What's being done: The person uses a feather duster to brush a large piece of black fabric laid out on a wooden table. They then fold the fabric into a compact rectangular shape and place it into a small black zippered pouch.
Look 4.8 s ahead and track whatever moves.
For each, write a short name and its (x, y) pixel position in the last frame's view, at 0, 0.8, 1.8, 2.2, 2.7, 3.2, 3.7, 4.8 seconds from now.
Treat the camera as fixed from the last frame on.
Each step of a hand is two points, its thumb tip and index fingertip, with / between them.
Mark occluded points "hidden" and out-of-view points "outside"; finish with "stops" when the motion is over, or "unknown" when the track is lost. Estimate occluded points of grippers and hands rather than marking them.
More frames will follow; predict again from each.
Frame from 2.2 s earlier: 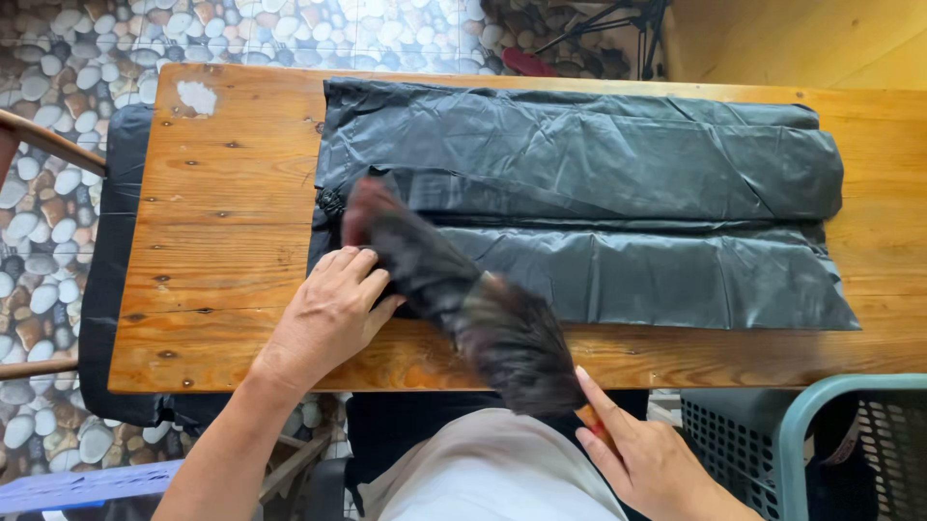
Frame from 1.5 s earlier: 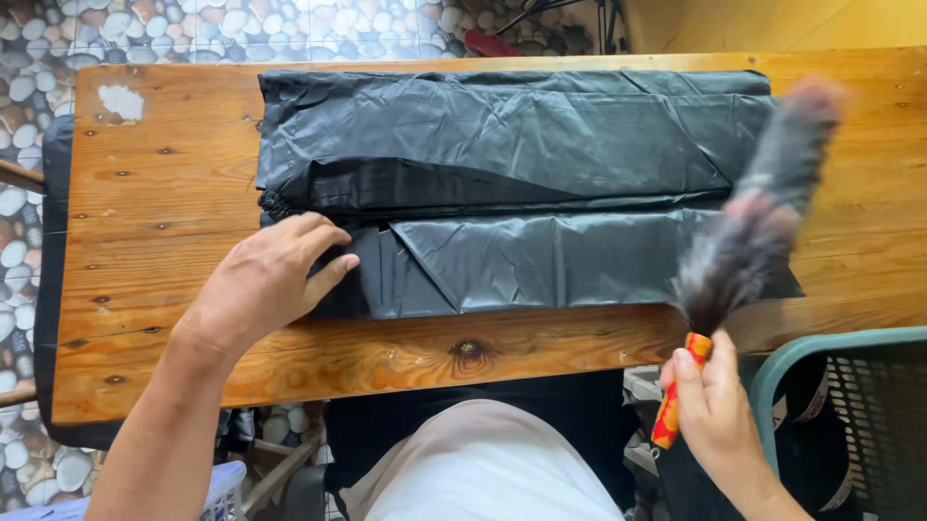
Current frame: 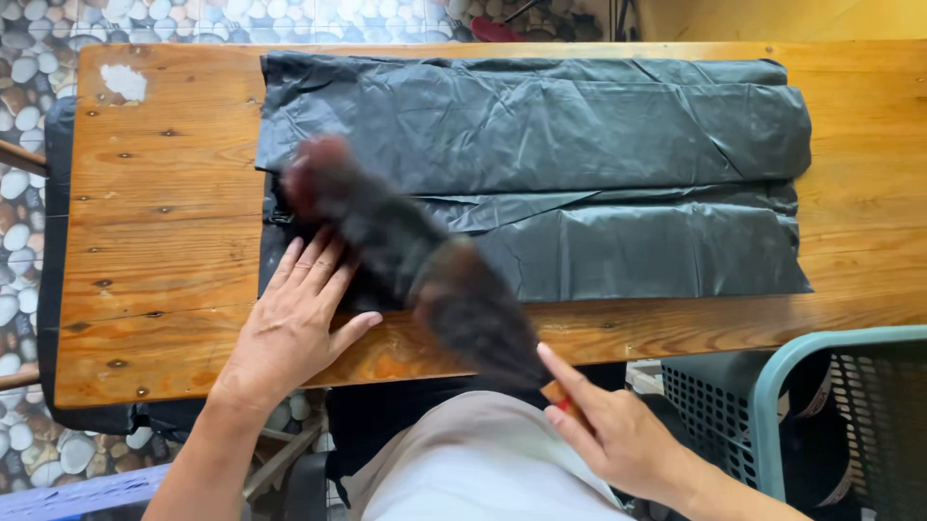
feather duster with orange handle: (452, 287) (674, 244) (844, 223) outside (702, 248) (415, 289) (785, 222) (652, 208)
large black fabric: (536, 181) (524, 187) (539, 193) (533, 201) (517, 196) stops
left hand: (378, 312)/(358, 249) (386, 128)/(372, 95) (466, 105)/(450, 92) (468, 301)/(478, 294) (394, 315)/(339, 237) (353, 320)/(313, 241) (334, 318)/(321, 251) (369, 170)/(364, 117)
right hand: (556, 418)/(547, 348) (664, 366)/(663, 332) (787, 362)/(791, 326) (876, 386)/(891, 342) (647, 373)/(674, 325) (503, 423)/(487, 353) (719, 350)/(739, 312) (655, 366)/(683, 298)

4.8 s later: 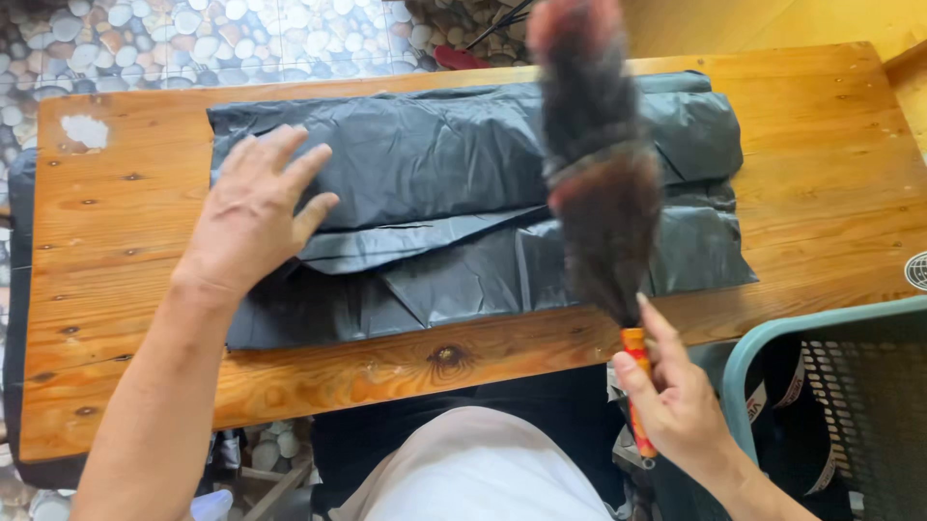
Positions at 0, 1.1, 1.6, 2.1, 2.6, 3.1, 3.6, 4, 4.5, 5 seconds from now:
feather duster with orange handle: (605, 214) (656, 233) (658, 237) (657, 238) (658, 237) (661, 240) (670, 236) (708, 234) (649, 268) (502, 222)
large black fabric: (478, 210) (484, 204) (484, 204) (482, 204) (486, 203) (483, 209) (486, 208) (491, 202) (480, 178) (477, 170)
left hand: (332, 198)/(324, 148) (393, 219)/(401, 181) (397, 214)/(412, 174) (420, 232)/(402, 184) (455, 237)/(406, 247) (476, 189)/(482, 194) (494, 184)/(494, 167) (506, 124)/(489, 131) (506, 52)/(500, 46) (512, 75)/(500, 76)
right hand: (622, 364)/(643, 297) (651, 339)/(649, 311) (653, 345)/(647, 321) (657, 348)/(652, 321) (657, 348)/(651, 320) (661, 352)/(656, 321) (671, 367)/(666, 337) (702, 386)/(698, 337) (664, 395)/(676, 355) (615, 288)/(597, 243)

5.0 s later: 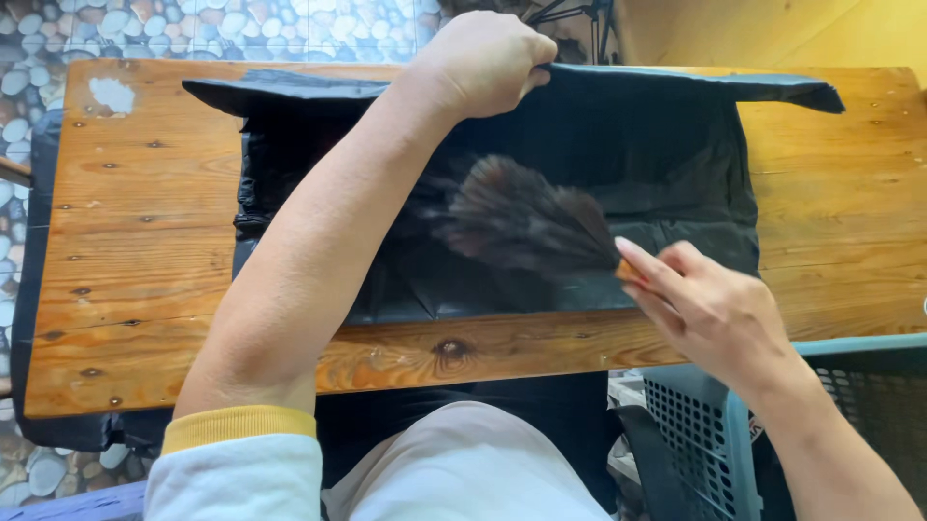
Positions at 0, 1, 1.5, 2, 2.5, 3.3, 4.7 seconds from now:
feather duster with orange handle: (521, 220) (908, 168) (597, 173) (627, 172) (455, 230) (688, 208) (767, 253)
large black fabric: (500, 166) (498, 196) (497, 195) (493, 194) (501, 192) stops
left hand: (545, 72)/(533, 73) (511, 245)/(475, 204) (402, 244)/(380, 218) (319, 182)/(291, 176) (295, 172)/(273, 163) (393, 234)/(415, 167) (495, 201)/(508, 161)
right hand: (631, 296)/(617, 249) (915, 291)/(919, 295) (669, 289)/(673, 274) (656, 308)/(680, 257) (560, 355)/(553, 292) (690, 341)/(701, 296) (745, 371)/(742, 345)

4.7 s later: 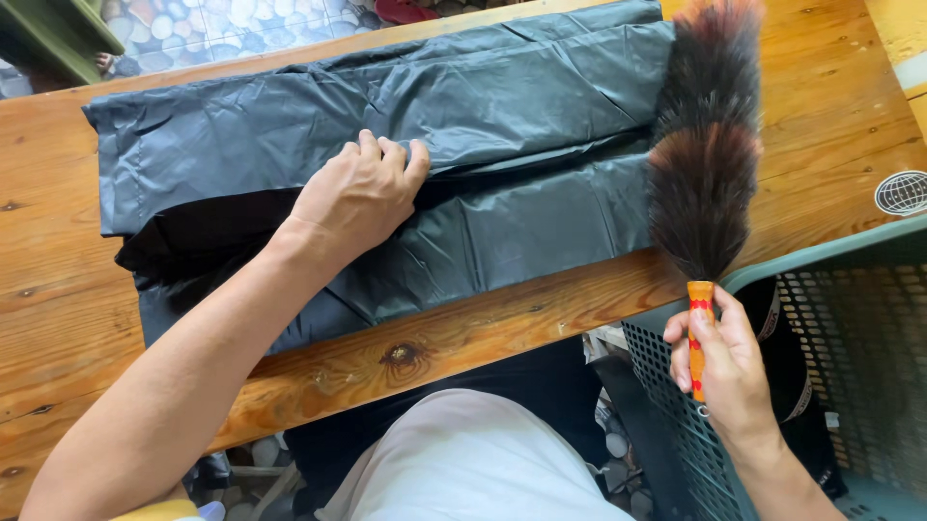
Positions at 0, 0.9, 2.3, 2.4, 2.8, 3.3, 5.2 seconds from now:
feather duster with orange handle: (704, 185) (587, 212) (691, 95) (700, 112) (352, 257) (436, 229) (345, 240)
large black fabric: (413, 181) (407, 180) (418, 177) (424, 176) (436, 177) (422, 188) (431, 184)
left hand: (412, 188)/(413, 142) (397, 112)/(379, 93) (390, 74)/(380, 63) (397, 74)/(388, 62) (391, 86)/(384, 70) (392, 95)/(382, 82) (173, 223)/(141, 207)
right hand: (700, 313)/(695, 284) (655, 370)/(671, 321) (756, 129)/(762, 111) (774, 141)/(780, 122) (468, 244)/(460, 213) (557, 241)/(559, 221) (506, 343)/(493, 282)

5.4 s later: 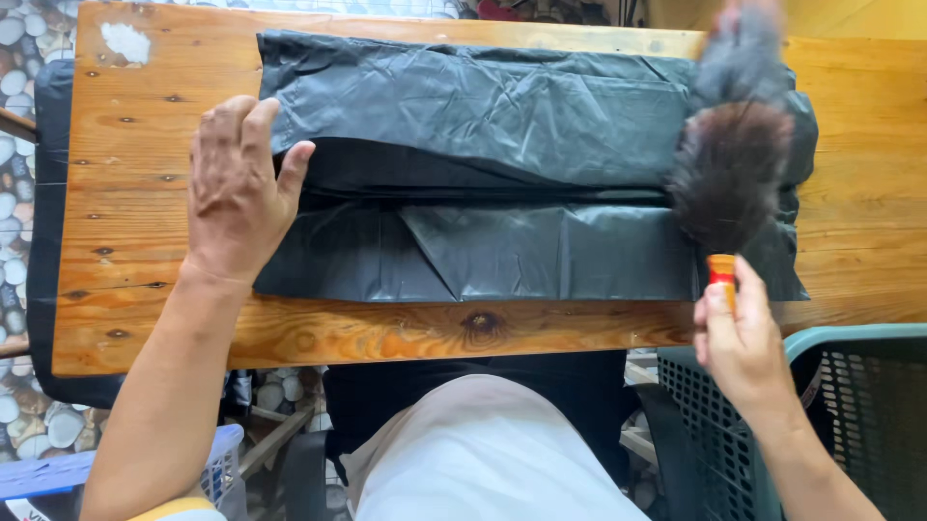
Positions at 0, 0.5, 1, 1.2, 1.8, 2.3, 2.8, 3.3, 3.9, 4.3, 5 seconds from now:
feather duster with orange handle: (731, 159) (818, 155) outside outside stops
large black fabric: (529, 174) (516, 181) (542, 154) (543, 135) (536, 132) (548, 122) (547, 121) (551, 116) (561, 119) stops
left hand: (310, 146)/(275, 112) (400, 304)/(404, 261) (372, 208)/(376, 200) (355, 137)/(331, 136) (345, 110)/(312, 103) (334, 99)/(288, 119) (446, 122)/(446, 77) (481, 116)/(466, 57) (372, 80)/(286, 6) (348, 104)/(309, 91) (346, 88)/(314, 66)
right hand: (706, 295)/(723, 258) (784, 282)/(809, 254) (918, 227)/outside (807, 243)/(881, 166) (641, 163)/(665, 101) (646, 133)/(657, 94) (619, 117)/(643, 72) (628, 104)/(647, 63) (783, 96)/(849, 63) (784, 129)/(792, 119) (809, 154)/(813, 133)

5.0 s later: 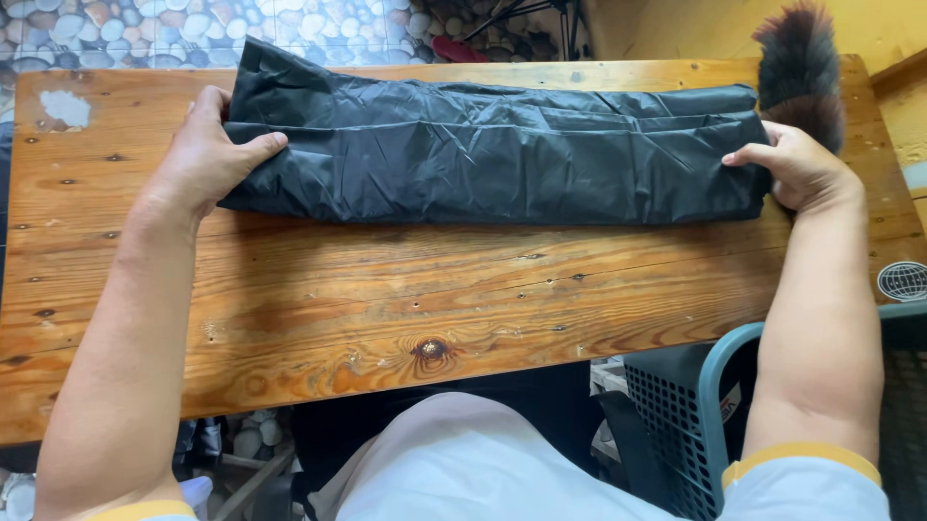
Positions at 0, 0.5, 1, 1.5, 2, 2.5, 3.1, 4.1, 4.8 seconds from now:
feather duster with orange handle: (808, 116) (808, 116) (808, 116) (808, 116) (771, 143) (531, 212) (180, 357) (439, 277) (553, 214)
large black fabric: (500, 151) (506, 153) (506, 151) (470, 115) (442, 190) stops
left hand: (284, 135)/(252, 116) (276, 128)/(257, 100) (269, 129)/(239, 96) (195, 148)/(191, 143) (180, 204)/(169, 165) (237, 197)/(204, 143) (134, 164)/(115, 115) (230, 192)/(216, 144) (226, 192)/(197, 147)
right hand: (726, 162)/(726, 143) (726, 165)/(728, 134) (734, 157)/(740, 115) (730, 125)/(746, 122) (776, 205)/(827, 206) (654, 283)/(669, 285) (369, 414)/(354, 354) (524, 349)/(524, 337) (576, 359)/(595, 301)

